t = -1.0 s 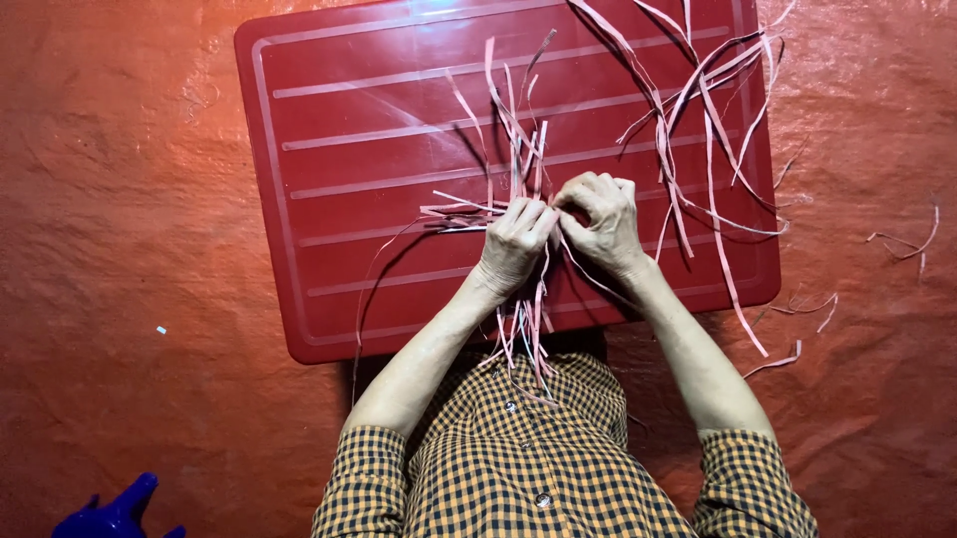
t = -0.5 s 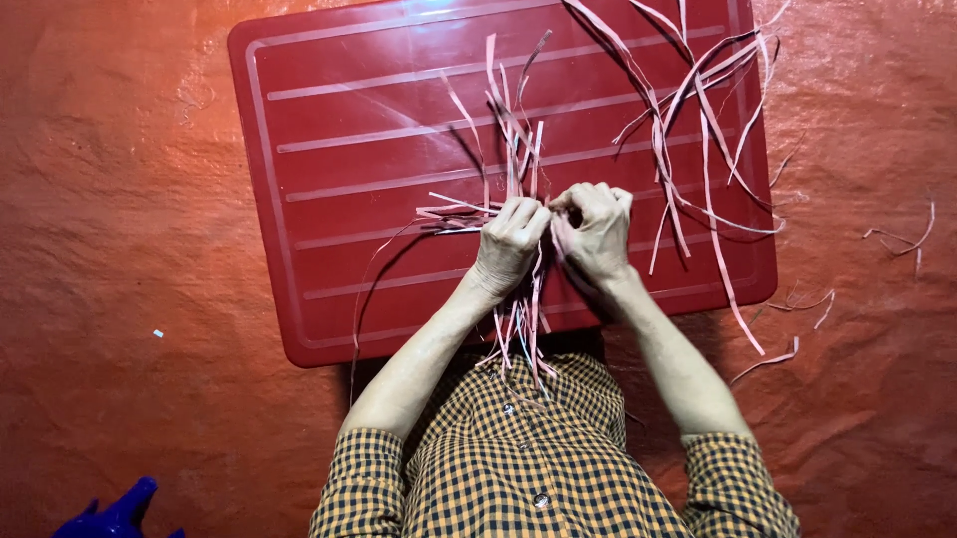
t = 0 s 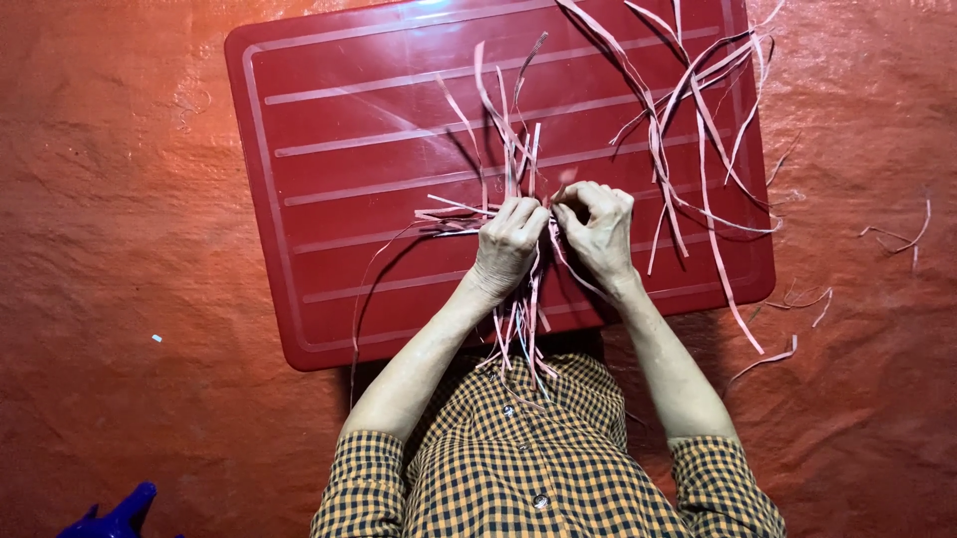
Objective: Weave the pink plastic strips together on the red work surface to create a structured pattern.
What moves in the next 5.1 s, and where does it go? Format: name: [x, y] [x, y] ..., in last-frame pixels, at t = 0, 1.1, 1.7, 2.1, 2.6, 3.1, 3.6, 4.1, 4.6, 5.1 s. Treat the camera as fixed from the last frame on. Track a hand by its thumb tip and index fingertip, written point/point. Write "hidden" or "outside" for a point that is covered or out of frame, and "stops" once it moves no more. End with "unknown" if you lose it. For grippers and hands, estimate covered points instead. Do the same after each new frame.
left hand: [539, 211]/[542, 223] [545, 211]/[545, 217] [538, 206]/[538, 188] [535, 200]/[535, 190] [524, 186]/[522, 188] [527, 212]/[518, 213] [527, 206]/[523, 199] [530, 217]/[524, 211] stops
right hand: [556, 209]/[557, 203] [558, 220]/[552, 214] [557, 216]/[550, 210] [555, 215]/[550, 210] [549, 216]/[547, 215] [553, 216]/[551, 210] [527, 195]/[545, 188] [536, 189]/[551, 188] [549, 229]/[552, 212] [543, 234]/[552, 212]

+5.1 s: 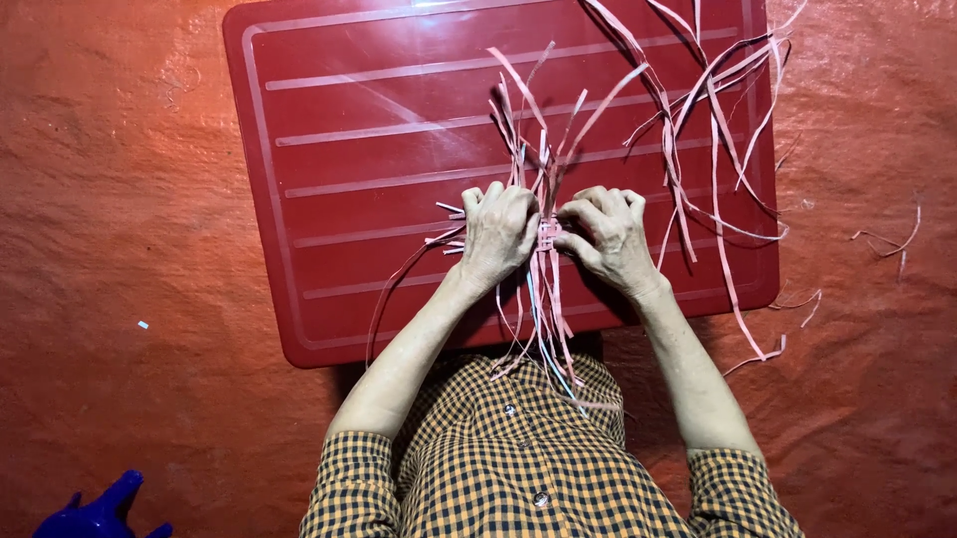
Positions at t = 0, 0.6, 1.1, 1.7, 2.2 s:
left hand: [537, 220]/[532, 212] [539, 218]/[536, 213] [527, 206]/[530, 184] [496, 222]/[484, 218] [519, 281]/[503, 256]
right hand: [549, 238]/[559, 215] [562, 222]/[560, 218] [539, 229]/[535, 201] [551, 204]/[546, 202] [550, 203]/[546, 203]

